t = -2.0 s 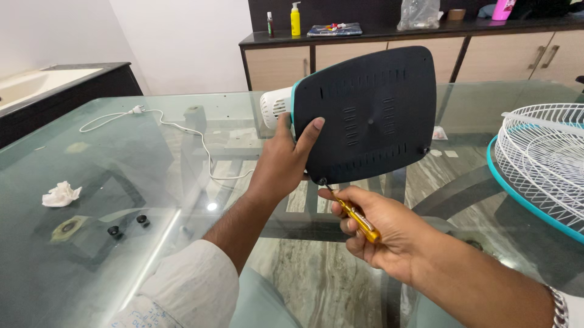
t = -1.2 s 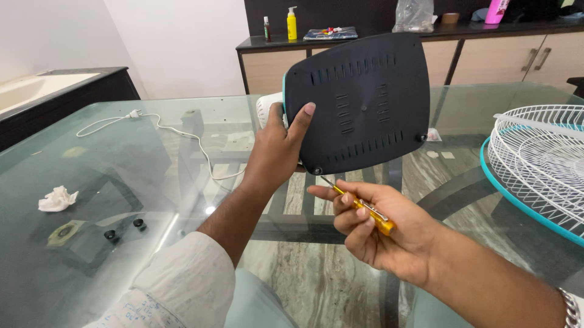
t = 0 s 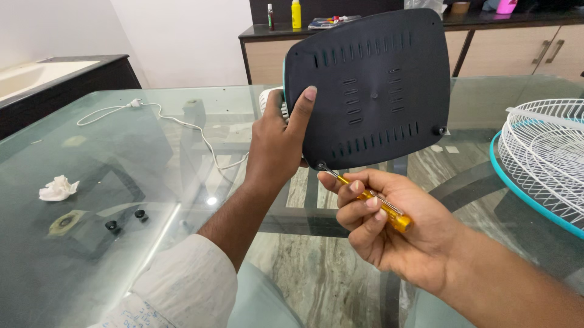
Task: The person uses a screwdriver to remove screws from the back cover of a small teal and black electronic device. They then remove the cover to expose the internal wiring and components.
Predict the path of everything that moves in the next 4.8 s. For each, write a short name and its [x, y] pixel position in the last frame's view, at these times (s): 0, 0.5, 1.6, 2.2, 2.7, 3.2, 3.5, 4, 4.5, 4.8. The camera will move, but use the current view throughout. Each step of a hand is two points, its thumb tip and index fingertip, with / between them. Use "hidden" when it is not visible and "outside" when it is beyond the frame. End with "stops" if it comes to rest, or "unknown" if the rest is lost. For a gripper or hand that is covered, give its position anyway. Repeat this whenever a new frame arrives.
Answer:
teal and black table fan body: [365, 91] [365, 94] [366, 96] [365, 107] [370, 113] [368, 108] [369, 109] [367, 108] [368, 106] [368, 103]
yellow-handled screwdriver: [376, 202] [371, 200] [366, 203] [363, 215] [354, 218] [366, 216] [366, 217] [365, 217] [357, 215] [365, 211]
black rubber foot with screw: [321, 166] [321, 166] [322, 168] [322, 177] [325, 180] [324, 176] stops
left hand: [310, 90]/[299, 109] [311, 90]/[298, 106] [312, 96]/[301, 108] [317, 111]/[297, 112] [323, 116]/[300, 116] [320, 110]/[302, 114] [322, 111]/[302, 115] [319, 111]/[298, 114] [318, 110]/[300, 113] [318, 106]/[299, 109]
right hand: [353, 178]/[325, 180] [347, 177]/[322, 178] [342, 177]/[330, 182] [336, 185]/[320, 192] [337, 188]/[330, 198] [343, 187]/[314, 187] [343, 186]/[315, 187] [344, 187]/[316, 187] [341, 184]/[311, 185] [349, 185]/[323, 183]

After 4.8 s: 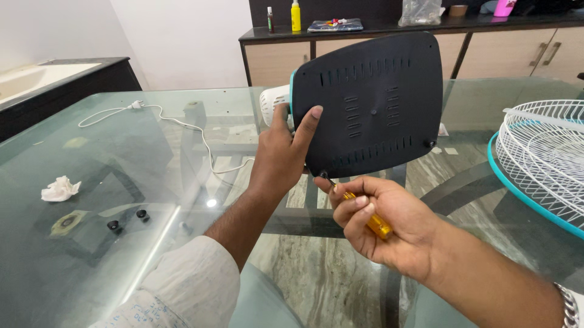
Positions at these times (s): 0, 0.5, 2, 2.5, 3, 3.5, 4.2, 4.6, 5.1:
yellow-handled screwdriver: [363, 210] [377, 181] [360, 206] [358, 212] [354, 217] [356, 205] [343, 208] [344, 218] [363, 207]
right hand: [347, 185]/[322, 184] [360, 161]/[334, 162] [345, 182]/[331, 188] [341, 190]/[339, 190] [333, 186]/[324, 195] [345, 182]/[326, 179] [328, 184]/[327, 193] [323, 187]/[322, 200] [349, 178]/[320, 191]

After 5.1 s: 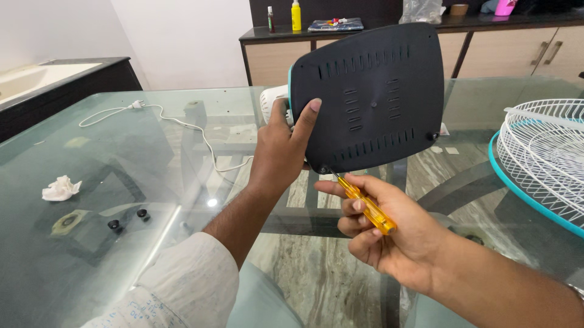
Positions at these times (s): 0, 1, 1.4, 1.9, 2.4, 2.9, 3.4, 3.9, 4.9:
teal and black table fan body: [366, 99] [366, 100] [365, 101] [365, 100] [364, 100] [367, 103] [376, 106] [388, 101] [388, 95]
yellow-handled screwdriver: [365, 205] [361, 204] [360, 210] [361, 208] [361, 208] [369, 195] [387, 220] [400, 173] [396, 169]
black rubber foot with screw: [324, 169] [323, 169] [323, 169] [323, 170] [321, 170] [324, 172] [341, 177] [367, 171] [367, 164]
left hand: [316, 102]/[298, 105] [315, 101]/[296, 103] [316, 102]/[294, 104] [316, 103]/[297, 105] [315, 102]/[298, 105] [319, 107]/[299, 112] [335, 115]/[308, 114] [361, 111]/[334, 115] [358, 102]/[333, 109]
right hand: [350, 176]/[321, 189] [342, 176]/[315, 191] [338, 177]/[320, 191] [340, 181]/[325, 192] [338, 180]/[324, 192] [343, 174]/[327, 185] [351, 190]/[347, 203] [390, 181]/[389, 175] [397, 184]/[388, 173]

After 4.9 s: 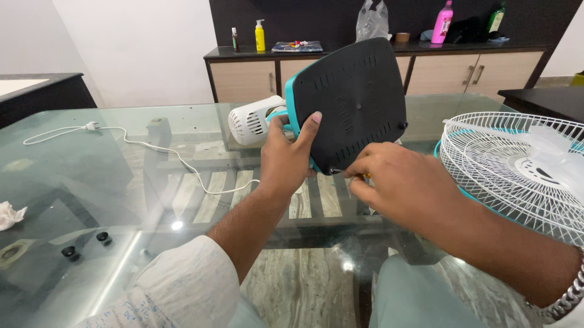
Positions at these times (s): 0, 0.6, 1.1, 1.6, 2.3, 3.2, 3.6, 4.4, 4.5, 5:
teal and black table fan body: [344, 108] [341, 110] [302, 166] [294, 170] [294, 170] [306, 167] [307, 169] [308, 175] [308, 173] [311, 168]
yellow-handled screwdriver: [356, 174] [364, 174] [400, 116] [383, 126] [362, 137] [373, 142] [378, 144] [407, 137] [401, 148] [380, 185]
black rubber foot with screw: [330, 171] [325, 177] [244, 232] [232, 240] [213, 246] [71, 252] [76, 257] [91, 271] stops
left hand: [318, 114]/[296, 121] [311, 121]/[291, 122] [242, 176]/[238, 164] [260, 232]/[232, 231] [227, 244]/[223, 235] [93, 249]/[80, 236] [173, 173]/[154, 164] [270, 144]/[263, 137] [263, 141]/[252, 131] [268, 154]/[236, 148]
right hand: [357, 187]/[349, 178] [356, 181]/[343, 163] [366, 131]/[390, 120] [331, 176]/[348, 140] [326, 175]/[345, 146] [340, 171]/[356, 149] [396, 114]/[377, 128] [372, 142]/[397, 128] [366, 164]/[393, 141] [347, 199]/[355, 165]

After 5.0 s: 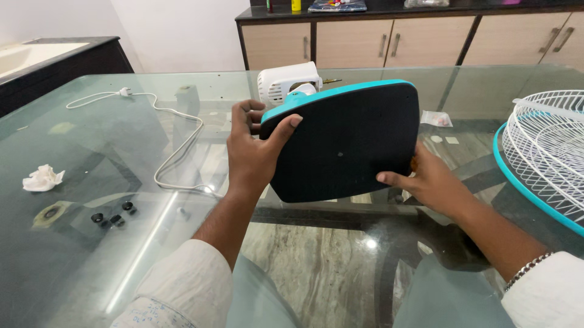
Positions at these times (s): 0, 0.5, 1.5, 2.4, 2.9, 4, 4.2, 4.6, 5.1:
teal and black table fan body: [340, 138] [343, 133] [336, 102] [330, 98] [331, 91] [333, 92] [339, 95] stops
yellow-handled screwdriver: [415, 162] [415, 162] [430, 155] [427, 171] [448, 174] [435, 177] stops
left hand: [295, 120]/[263, 113] [289, 157]/[274, 200] [315, 141]/[314, 137] [316, 140]/[310, 134] [325, 144]/[307, 129] [326, 147]/[310, 132] [329, 147]/[312, 132] stops
right hand: [377, 175]/[389, 138] [386, 162]/[389, 152] [427, 151]/[412, 140] [406, 162]/[410, 143] [427, 157]/[432, 154] [410, 155]/[421, 158] [405, 153]/[409, 174] [412, 152]/[415, 176] [415, 161]/[420, 159]

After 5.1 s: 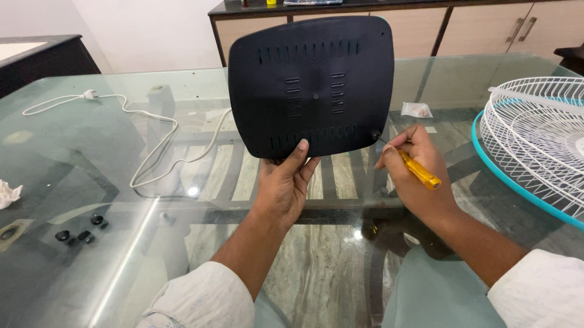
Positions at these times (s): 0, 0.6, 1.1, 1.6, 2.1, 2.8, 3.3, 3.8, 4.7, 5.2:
teal and black table fan body: [313, 88] [312, 89] [311, 88] [315, 88] [312, 88] [304, 82] [302, 82] [303, 82] [310, 84] [310, 86]
yellow-handled screwdriver: [412, 166] [418, 166] [402, 174] [420, 171] [412, 165] [384, 166] [402, 168] [400, 165] [412, 164] [414, 161]
right hand: [390, 151]/[395, 149] [392, 135]/[391, 159] [368, 153]/[381, 165] [378, 170]/[397, 162] [401, 167]/[366, 145] [386, 140]/[372, 138] [392, 144]/[376, 146] [387, 141]/[372, 143] [385, 138]/[368, 142] [397, 137]/[374, 152]

